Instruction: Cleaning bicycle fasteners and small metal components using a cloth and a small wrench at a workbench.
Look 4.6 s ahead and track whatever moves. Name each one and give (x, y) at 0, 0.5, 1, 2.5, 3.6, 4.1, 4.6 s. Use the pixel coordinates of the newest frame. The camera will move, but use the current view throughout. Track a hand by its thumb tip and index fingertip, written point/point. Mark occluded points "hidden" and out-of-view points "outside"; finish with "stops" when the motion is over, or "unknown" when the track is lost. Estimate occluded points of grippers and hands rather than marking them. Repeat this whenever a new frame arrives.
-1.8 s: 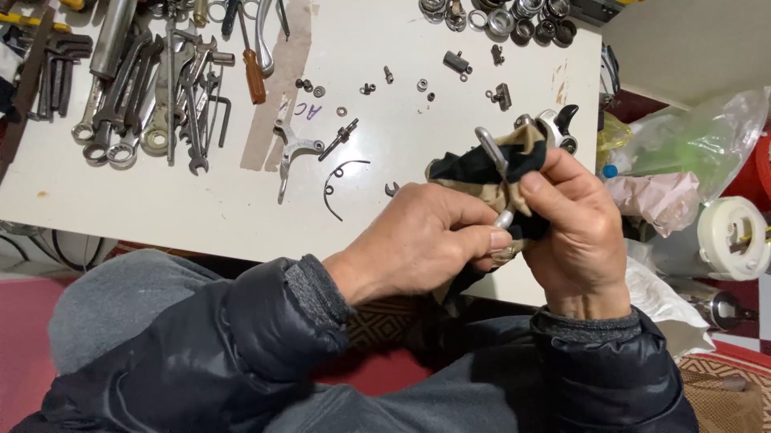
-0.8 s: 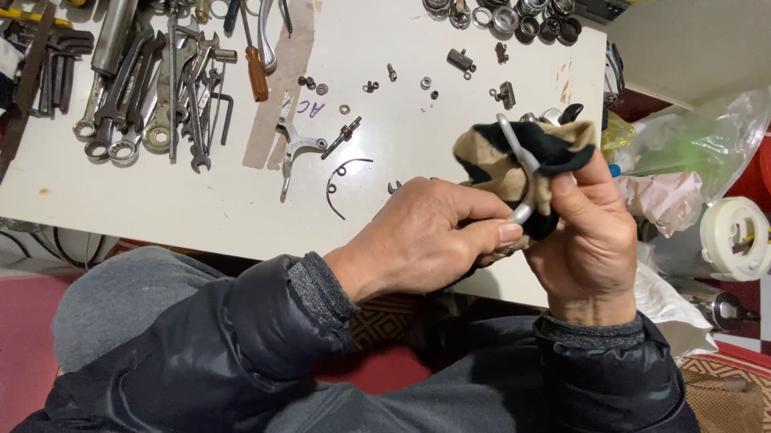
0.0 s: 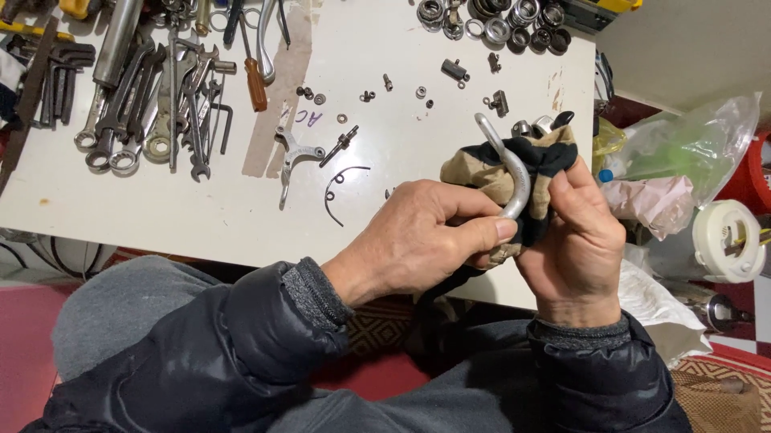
curved silver brake caliper arm: (520, 183) (508, 180) (487, 204) (502, 218) (488, 189) (495, 201) (490, 219)
black and tan striped cloth: (508, 183) (503, 186) (484, 194) (484, 196) (479, 189) (485, 198) (520, 188)
left hand: (511, 229)/(495, 259) (501, 225)/(484, 256) (486, 245)/(464, 262) (492, 256)/(469, 255) (474, 248)/(451, 258) (494, 256)/(464, 260) (480, 240)/(452, 250)
right hand: (559, 175)/(538, 134) (525, 193)/(538, 174) (505, 183)/(499, 176) (518, 193)/(527, 175) (489, 202)/(510, 198) (491, 214)/(527, 208) (553, 206)/(576, 181)

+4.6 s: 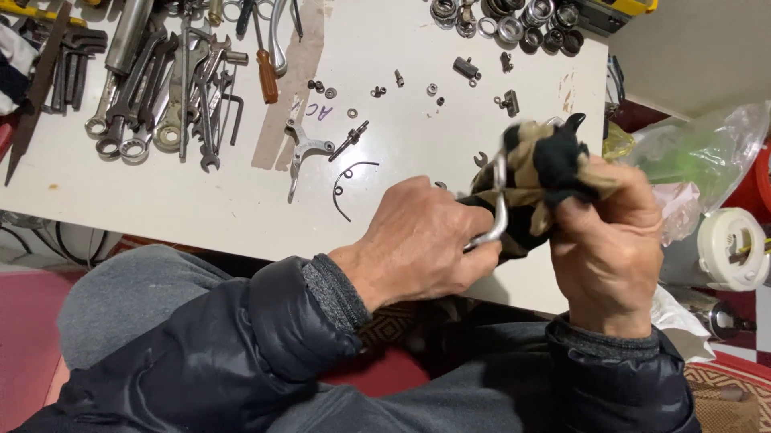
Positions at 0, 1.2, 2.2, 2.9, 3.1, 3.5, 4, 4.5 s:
curved silver brake caliper arm: (501, 216) (482, 178) (476, 168) (487, 184) (454, 154) (476, 167) (452, 193) (445, 213)
black and tan striped cloth: (532, 186) (489, 245) (477, 265) (478, 284) (472, 250) (464, 278) (478, 240) (451, 266)
left hand: (490, 238)/(461, 247) (502, 198)/(490, 202) (480, 182)/(465, 192) (489, 187)/(470, 201) (473, 157)/(445, 192) (488, 168)/(464, 200) (440, 142)/(434, 176) (431, 171)/(427, 194)
right hand: (566, 205)/(590, 180) (499, 191)/(497, 194) (484, 210)/(485, 223) (500, 199)/(482, 211) (499, 199)/(483, 206) (486, 206)/(482, 231) (542, 190)/(525, 161) (476, 228)/(475, 249)

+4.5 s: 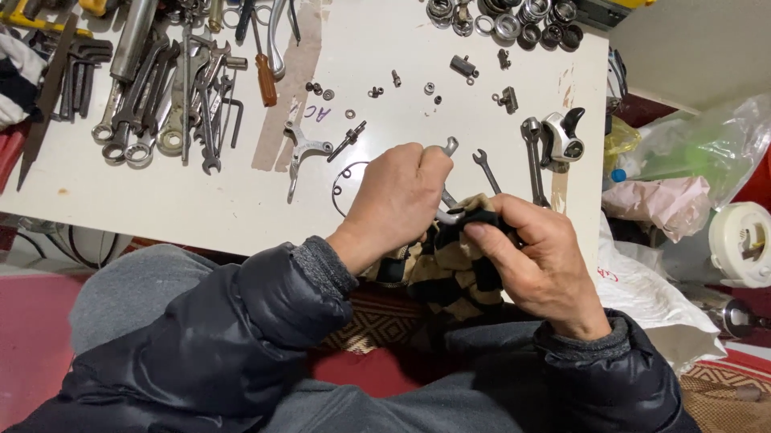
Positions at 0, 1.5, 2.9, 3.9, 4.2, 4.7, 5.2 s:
curved silver brake caliper arm: (441, 210) (446, 188) (450, 169) (493, 163) (498, 171) (486, 162) (475, 156)
black and tan striped cloth: (446, 262) (489, 195) (475, 240) (488, 251) (480, 261) (482, 254) (470, 236)
left hand: (427, 169)/(423, 191) (427, 158)/(434, 177) (467, 146)/(452, 142) (480, 129)/(475, 188) (491, 137)/(491, 184) (473, 126)/(462, 185) (460, 118)/(473, 174)
right hand: (470, 224)/(470, 245) (541, 162)/(516, 147) (496, 194)/(501, 179) (536, 205)/(513, 183) (521, 190)/(510, 195) (525, 196)/(508, 194) (539, 186)/(521, 161)

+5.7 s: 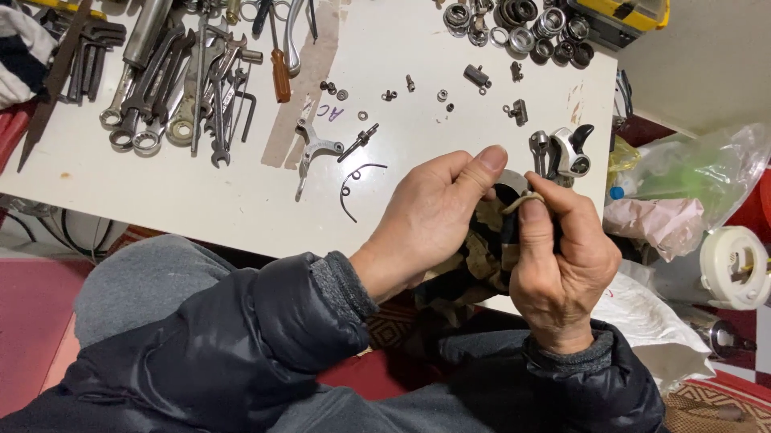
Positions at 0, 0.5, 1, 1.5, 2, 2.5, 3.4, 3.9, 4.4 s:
curved silver brake caliper arm: (510, 179) (512, 184) (505, 175) (508, 178) (506, 175) (506, 172) (503, 193) (500, 191) (489, 194)
black and tan striped cloth: (482, 247) (493, 251) (480, 248) (498, 240) (485, 244) (508, 223) (490, 255) (487, 250) (473, 271)
left hand: (498, 149)/(486, 204) (507, 160)/(465, 209) (498, 148)/(466, 200) (496, 150)/(483, 205) (492, 144)/(486, 202) (483, 143)/(460, 188) (492, 181)/(482, 202) (483, 178)/(504, 195) (486, 171)/(481, 224)
right hand: (537, 205)/(537, 179) (551, 198)/(535, 183) (534, 206)/(534, 169) (571, 186)/(567, 172) (538, 198)/(538, 179) (606, 181)/(601, 169) (527, 189)/(528, 184) (548, 177)/(545, 174) (501, 181)/(501, 181)

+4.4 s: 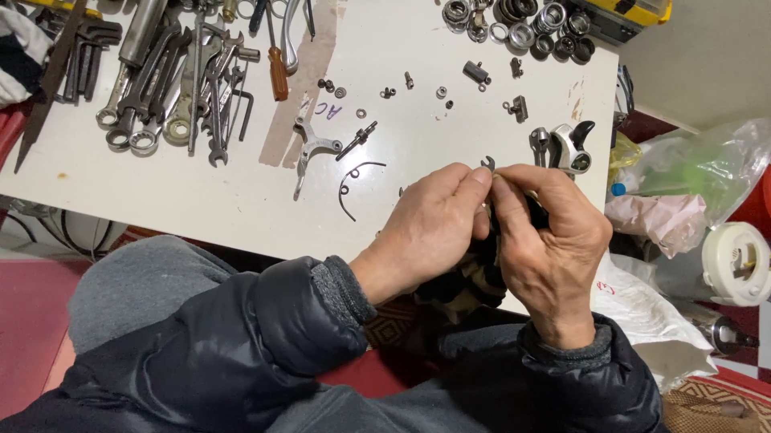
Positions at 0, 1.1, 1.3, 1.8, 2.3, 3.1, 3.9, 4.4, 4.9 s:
curved silver brake caliper arm: (488, 192) (489, 179) (490, 180) (491, 183) (493, 185) (485, 161) (498, 163) (484, 161) (488, 162)
black and tan striped cloth: (472, 271) (499, 226) (480, 247) (491, 238) (484, 245) (506, 205) (484, 231) (478, 238) (494, 221)
left hand: (484, 169)/(480, 223) (466, 167)/(486, 187) (479, 153)/(478, 210) (494, 171)/(491, 204) (482, 172)/(482, 202) (461, 149)/(465, 181) (476, 145)/(483, 177) (459, 159)/(476, 182) (468, 153)/(469, 191)
right hand: (500, 180)/(500, 180) (566, 172)/(564, 173) (496, 193)/(505, 157) (537, 164)/(529, 184) (525, 177)/(523, 179) (583, 176)/(595, 171) (546, 177)/(555, 165) (514, 185)/(535, 177) (560, 169)/(578, 167)

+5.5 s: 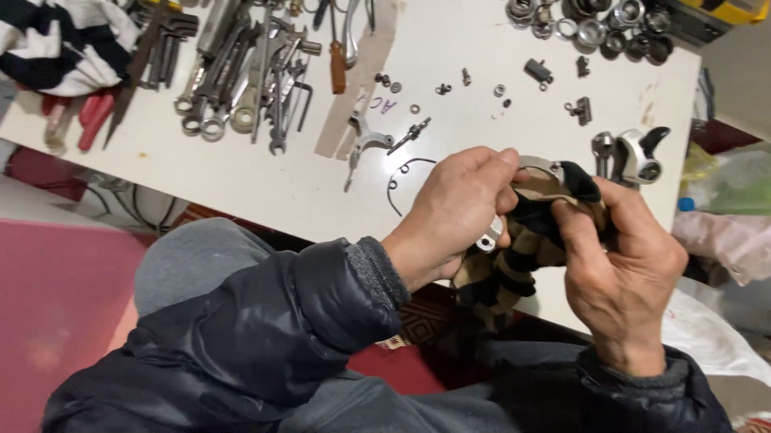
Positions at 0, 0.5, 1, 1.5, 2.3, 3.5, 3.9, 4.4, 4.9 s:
curved silver brake caliper arm: (525, 162) (525, 173) (385, 122) (401, 178) (395, 171) (385, 184) (385, 184) hidden hidden
black and tan striped cloth: (524, 238) (504, 253) (516, 259) (549, 259) (662, 268) (635, 256) (640, 244) (585, 253) (590, 248)
left hand: (510, 151)/(523, 187) (517, 168)/(510, 193) (393, 131)/(392, 139) (403, 209)/(401, 190) (397, 198)/(399, 182) (457, 99)/(451, 101) (501, 104)/(485, 103) (568, 103)/(551, 99) (565, 104)/(551, 107)
right hand: (570, 200)/(578, 181) (545, 218)/(555, 233) (569, 226)/(582, 232) (626, 219)/(631, 234) outside (719, 244)/(693, 208) (725, 243)/(715, 217) (616, 247)/(612, 225) (604, 244)/(602, 227)

